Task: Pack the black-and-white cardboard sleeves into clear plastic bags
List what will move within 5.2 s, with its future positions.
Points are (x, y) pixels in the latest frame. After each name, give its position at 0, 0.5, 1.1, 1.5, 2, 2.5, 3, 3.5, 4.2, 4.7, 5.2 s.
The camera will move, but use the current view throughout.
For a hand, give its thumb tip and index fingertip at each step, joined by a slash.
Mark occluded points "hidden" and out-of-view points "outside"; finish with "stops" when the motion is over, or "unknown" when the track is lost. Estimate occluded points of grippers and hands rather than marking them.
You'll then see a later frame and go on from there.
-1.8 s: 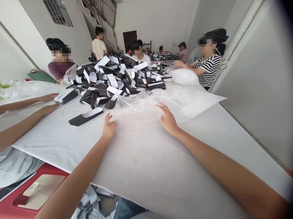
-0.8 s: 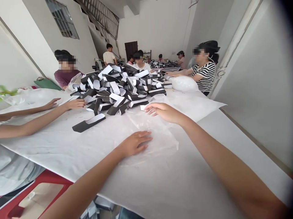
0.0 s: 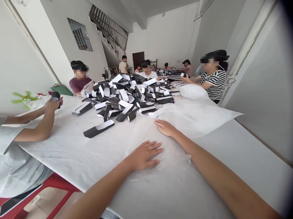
clear plastic bag: (158, 146) (159, 142) (159, 142) (159, 142) (159, 142) (156, 140) (151, 150) (150, 144) (148, 137) (147, 134) (147, 132)
black-and-white cardboard sleeve: (155, 114) (155, 114) (155, 114) (155, 114) (152, 114) (152, 115) (143, 139) (152, 139) (181, 183) (163, 173) (155, 145)
left hand: (160, 163)/(166, 150) (160, 161)/(166, 146) (159, 160)/(166, 151) (160, 157)/(167, 151) (158, 157)/(165, 152) (158, 155)/(165, 152) (158, 162)/(162, 155) (161, 161)/(167, 148) (153, 143)/(160, 143) (149, 140)/(156, 133) (155, 148)/(163, 139)
right hand: (157, 125)/(153, 122) (157, 125)/(152, 123) (156, 126)/(152, 123) (157, 126)/(153, 124) (156, 117)/(151, 115) (155, 115)/(150, 113) (153, 147)/(141, 135) (149, 152)/(152, 134) (199, 211)/(176, 173) (177, 204)/(155, 176) (168, 158)/(156, 148)

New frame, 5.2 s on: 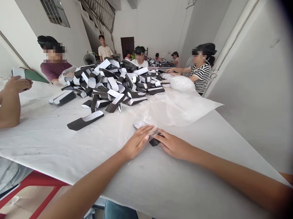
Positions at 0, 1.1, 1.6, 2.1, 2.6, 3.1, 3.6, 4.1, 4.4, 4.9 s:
clear plastic bag: (140, 122) (140, 115) (141, 117) (139, 116) (134, 120) (133, 117) (137, 118) (141, 119) stops
black-and-white cardboard sleeve: (149, 134) (160, 151) (142, 139) (145, 139) (146, 147) (136, 114) (141, 108) (143, 108) (147, 112) (147, 112)
left hand: (149, 137)/(156, 128) (141, 130)/(143, 122) (136, 125)/(141, 126) (131, 123)/(138, 119) (143, 130)/(147, 122) (149, 137)/(151, 124) (148, 137)/(147, 125) (147, 140)/(149, 125) (146, 141)/(148, 126) (147, 142)/(150, 134)
right hand: (160, 145)/(149, 137) (170, 148)/(160, 139) (145, 138)/(142, 138) (144, 148)/(153, 144) (143, 165)/(145, 147) (137, 125)/(133, 121) (143, 117)/(144, 116) (144, 118)/(145, 115) (151, 139)/(144, 127) (136, 103)/(133, 100)

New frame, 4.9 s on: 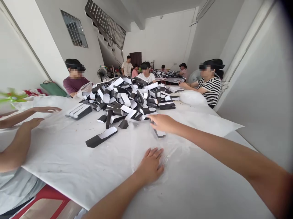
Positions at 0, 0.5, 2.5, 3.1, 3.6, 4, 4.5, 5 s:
clear plastic bag: (153, 140) (153, 140) (152, 136) (155, 129) (154, 137) (172, 146) stops
black-and-white cardboard sleeve: (149, 116) (149, 114) (156, 133) (160, 129) stops
black-and-white cardboard sleeve: (124, 123) (124, 123) (124, 123) (124, 123) (124, 123) (124, 124) (121, 121) (160, 128)
left hand: (163, 166)/(166, 156) (161, 159)/(160, 142) (162, 163)/(159, 143) (145, 152)/(150, 143) (131, 133)/(130, 127) (126, 129)/(121, 121) (120, 123)/(113, 119) (139, 129)/(141, 123)
right hand: (151, 124)/(147, 119) (152, 116)/(151, 117) (161, 142)/(158, 137) (157, 148)/(153, 142) (156, 150)/(156, 141) (171, 160)/(163, 162) unknown

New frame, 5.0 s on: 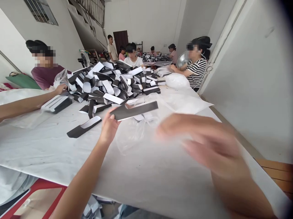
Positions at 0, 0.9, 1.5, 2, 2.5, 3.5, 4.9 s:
clear plastic bag: (136, 128) (132, 121) (134, 118) (132, 114) (134, 116) (139, 119) (134, 116)
black-and-white cardboard sleeve: (134, 111) (147, 132) (136, 133) (132, 121) (130, 113) (132, 115) (132, 115)
black-and-white cardboard sleeve: (84, 127) (84, 127) (84, 127) (84, 127) (84, 127) (86, 125) (172, 137)
left hand: (113, 114)/(116, 108) (135, 132)/(136, 135) (136, 133)/(138, 135) (135, 132)/(137, 134) (133, 141)/(134, 128) (85, 134)/(76, 129) (137, 136)/(135, 123)
right hand: (170, 147)/(154, 133) (157, 132)/(154, 130) (144, 145)/(140, 138) unknown

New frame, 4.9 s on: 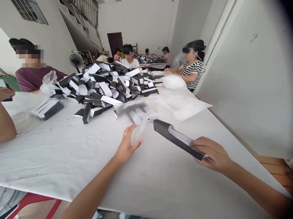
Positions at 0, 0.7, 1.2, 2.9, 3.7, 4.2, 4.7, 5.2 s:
clear plastic bag: (136, 119) (136, 120) (135, 122) (131, 121) (141, 128) stops
black-and-white cardboard sleeve: (179, 140) (159, 151) (155, 149) hidden (126, 120) stops
left hand: (141, 139)/(137, 126) (135, 141)/(136, 141) (131, 133)/(131, 135) (132, 139)/(136, 134) (133, 140)/(134, 135) (136, 137)/(139, 133) (138, 142)/(140, 134) (134, 138)/(137, 132)
right hand: (193, 150)/(193, 155) (180, 156)/(176, 162) (172, 156)/(171, 161) unknown

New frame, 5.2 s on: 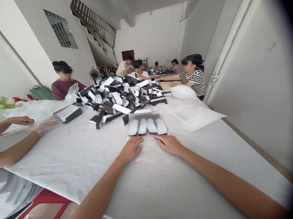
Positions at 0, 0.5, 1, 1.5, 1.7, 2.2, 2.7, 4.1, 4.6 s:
clear plastic bag: (147, 135) (148, 134) (148, 135) (148, 135) (148, 135) (148, 135) (148, 135) (145, 129) (148, 127)
black-and-white cardboard sleeve: (125, 119) (125, 119) (125, 119) (125, 119) (125, 117) (117, 118) (159, 129) (144, 126) hidden
left hand: (142, 146)/(145, 140) (140, 146)/(144, 139) (141, 143)/(143, 142) (124, 124)/(122, 122) (127, 123)/(122, 115) (116, 126)/(110, 123) (144, 139)/(151, 137) (137, 142)/(140, 138) (143, 148)/(146, 146)
right hand: (159, 141)/(154, 137) (159, 141)/(154, 137) (160, 141)/(154, 137) (160, 141)/(154, 138) (160, 141)/(154, 138) (160, 140)/(154, 137) (156, 142)/(156, 127) (145, 133)/(144, 134) unknown

